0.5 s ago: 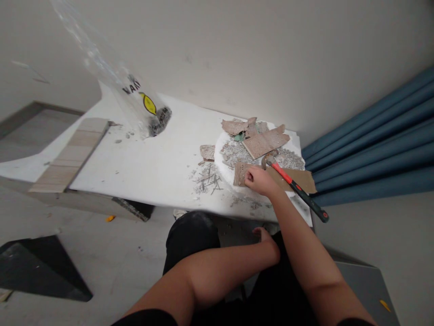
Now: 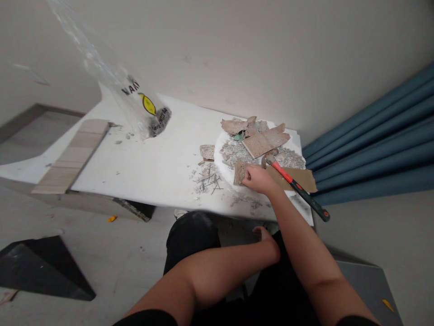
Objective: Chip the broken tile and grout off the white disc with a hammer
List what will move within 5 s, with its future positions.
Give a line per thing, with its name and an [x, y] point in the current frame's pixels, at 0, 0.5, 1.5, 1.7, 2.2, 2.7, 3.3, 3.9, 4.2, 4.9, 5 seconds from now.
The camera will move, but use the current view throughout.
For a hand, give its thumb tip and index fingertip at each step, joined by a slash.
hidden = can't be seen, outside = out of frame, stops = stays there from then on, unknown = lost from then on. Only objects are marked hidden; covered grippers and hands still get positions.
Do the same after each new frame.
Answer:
right hand: [247, 179]/[247, 180] [247, 179]/[246, 181] [245, 179]/[243, 178] [246, 179]/[243, 178] [244, 180]/[243, 175] [245, 178]/[245, 175] [250, 174]/[249, 172] [245, 178]/[243, 178] [247, 177]/[246, 176] [232, 171]/[231, 169] [236, 173]/[233, 168]

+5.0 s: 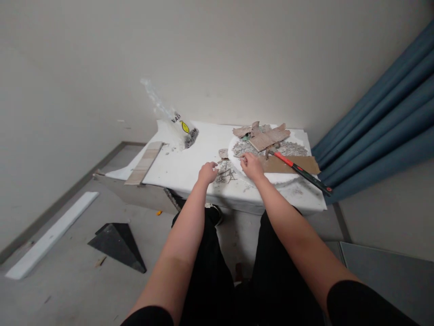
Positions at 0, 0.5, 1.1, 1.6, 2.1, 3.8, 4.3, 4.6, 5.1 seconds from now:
left hand: [218, 170]/[217, 166] [232, 187]/[234, 180] [231, 184]/[231, 181] [230, 177]/[229, 178] [222, 175]/[224, 174] unknown
right hand: [242, 161]/[241, 159] [253, 181]/[255, 170] [249, 190]/[249, 176] [258, 182]/[257, 172] [262, 182]/[261, 172] unknown

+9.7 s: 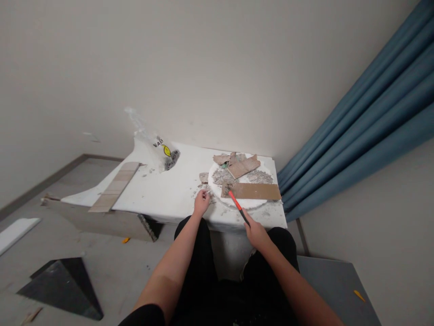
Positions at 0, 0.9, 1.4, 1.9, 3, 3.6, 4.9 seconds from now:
claw hammer with red and black handle: [240, 209] [262, 208] [262, 209] [263, 209] [246, 202] stops
left hand: [208, 195]/[208, 192] [205, 202]/[205, 201] [224, 189]/[222, 191] [226, 190]/[225, 194] [228, 192]/[227, 196] stops
right hand: [246, 224]/[244, 208] [267, 224]/[265, 209] [266, 225]/[265, 209] [265, 226]/[265, 209] [251, 218]/[248, 201] stops

